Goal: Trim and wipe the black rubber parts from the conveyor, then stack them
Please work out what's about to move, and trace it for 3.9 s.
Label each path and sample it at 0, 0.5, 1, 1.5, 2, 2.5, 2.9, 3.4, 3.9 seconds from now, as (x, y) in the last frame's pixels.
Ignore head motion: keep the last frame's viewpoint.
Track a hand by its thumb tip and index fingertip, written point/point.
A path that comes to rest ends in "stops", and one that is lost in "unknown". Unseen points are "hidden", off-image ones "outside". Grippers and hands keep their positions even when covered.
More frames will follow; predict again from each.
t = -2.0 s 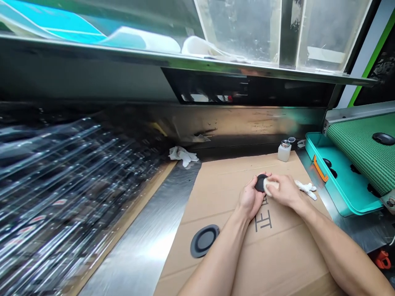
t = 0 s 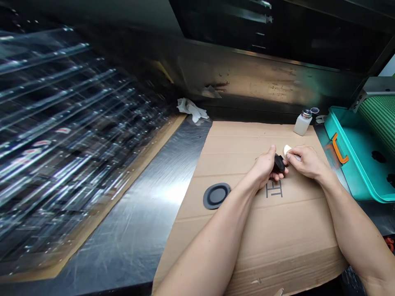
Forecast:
left hand: (275, 145)/(288, 161) (283, 152)/(290, 167) (283, 154)/(288, 169) (282, 154)/(291, 169) (273, 150)/(285, 160) (278, 151)/(288, 165) stops

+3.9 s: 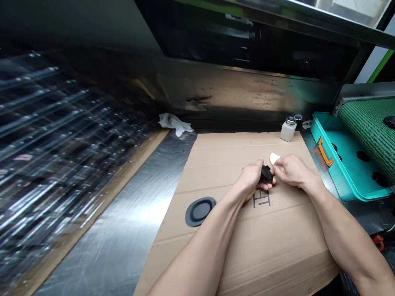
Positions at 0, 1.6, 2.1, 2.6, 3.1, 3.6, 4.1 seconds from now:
black oval rubber part: (266, 174) (240, 152) (234, 154) (229, 155) stops
black oval rubber part: (390, 122) (390, 122) (390, 122) (331, 134) (262, 156) (260, 159) (265, 159)
cream half-round sponge pad: (275, 159) (278, 157) (275, 155) (272, 155) (268, 155) (268, 153) (274, 159)
left hand: (266, 160)/(274, 173) (250, 154)/(241, 149) (334, 119)/(321, 118) (336, 133)/(325, 126) (258, 143)/(268, 148) (258, 150)/(269, 151) (260, 149)/(271, 150)
right hand: (278, 166)/(280, 172) (277, 162)/(277, 160) (271, 167)/(272, 162) (274, 163)/(275, 153) (264, 167)/(262, 153) (264, 161)/(263, 151) (272, 159)/(269, 151)

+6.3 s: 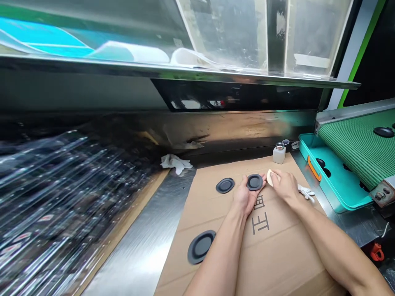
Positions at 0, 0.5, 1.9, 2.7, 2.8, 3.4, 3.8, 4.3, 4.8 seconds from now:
black oval rubber part: (254, 182) (249, 179) (264, 186) (262, 185) (260, 186) (260, 184) (261, 185) (257, 183) (261, 182)
cream half-round sponge pad: (270, 178) (284, 200) stops
small white rag: (306, 192) (290, 177) (265, 174) (265, 176) (265, 179) (268, 178) (270, 177) (272, 176) (280, 175)
left hand: (245, 176)/(256, 173) (242, 176)/(251, 168) (262, 178)/(269, 175) (259, 178)/(265, 176) (255, 178)/(263, 175) (257, 179)/(265, 174) (260, 178)/(265, 178) (249, 179)/(257, 173) (256, 178)/(265, 173)
right hand: (273, 176)/(270, 174) (287, 174)/(287, 177) (268, 176)/(266, 177) (267, 178)/(266, 181) (268, 180)/(267, 182) (263, 183)/(260, 185) (265, 181)/(263, 182) (274, 173)/(274, 176) (261, 187)/(257, 188)

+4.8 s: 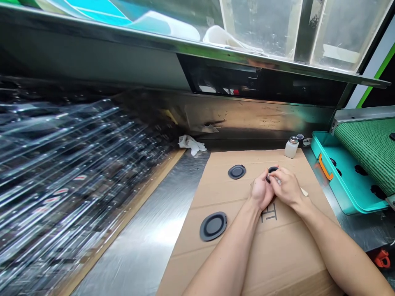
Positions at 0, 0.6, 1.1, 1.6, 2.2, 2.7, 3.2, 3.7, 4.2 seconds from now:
black oval rubber part: (272, 173) (262, 171) (260, 170) (259, 170) (276, 182) (274, 183) (278, 186) stops
left hand: (267, 169)/(276, 165) (255, 168)/(263, 160) (250, 167)/(264, 161) (248, 163)/(259, 161) (274, 166)/(284, 175) (271, 166)/(282, 181) (278, 171)/(282, 191) (274, 168)/(280, 184) (278, 172)/(280, 190)
right hand: (272, 178)/(267, 178) (299, 168)/(298, 171) (280, 192)/(283, 182) (286, 170)/(287, 177) (291, 169)/(288, 172) (282, 178)/(283, 185) (283, 182)/(286, 191) (285, 178)/(286, 186) (283, 182)/(283, 191)

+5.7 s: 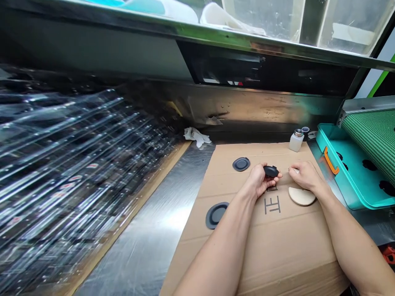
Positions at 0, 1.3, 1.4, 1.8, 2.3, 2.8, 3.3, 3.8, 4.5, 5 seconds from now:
black oval rubber part: (270, 171) (274, 166) (272, 167) (265, 164) (275, 165) (269, 166) (263, 163) (273, 162) (284, 168) (280, 169)
cream half-round sponge pad: (301, 197) (301, 197) (301, 197) (295, 192) (272, 171) (289, 170) (287, 170) (285, 170) hidden hidden
small white rag: hidden (270, 172) (278, 165) (314, 175) stops
left hand: (267, 164)/(278, 168) (269, 162)/(278, 158) (266, 162)/(276, 158) (253, 161)/(264, 156) (270, 161)/(281, 159) (260, 160)/(273, 157) (256, 160)/(268, 154) (274, 157)/(270, 154) (293, 176)/(273, 154) (288, 176)/(272, 156)
right hand: (292, 169)/(294, 177) (275, 173)/(273, 172) (281, 170)/(280, 171) (297, 202)/(299, 191) (271, 174)/(269, 167) (287, 171)/(288, 171) (285, 173)/(287, 172) stops

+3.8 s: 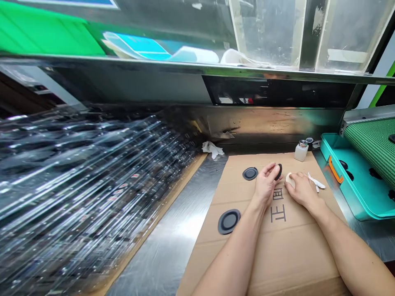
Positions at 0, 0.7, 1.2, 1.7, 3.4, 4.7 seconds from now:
black oval rubber part: (278, 172) (287, 177) (284, 178) (276, 194) hidden hidden
black oval rubber part: (393, 138) (393, 138) (393, 138) (393, 138) (349, 149) (278, 177)
cream half-round sponge pad: (289, 179) hidden hidden (295, 180) hidden (276, 180)
left hand: (278, 167)/(275, 164) (297, 184)/(277, 164) (291, 184)/(277, 166) (280, 196)/(277, 184) (345, 145)/(334, 144) (274, 172)/(281, 168)

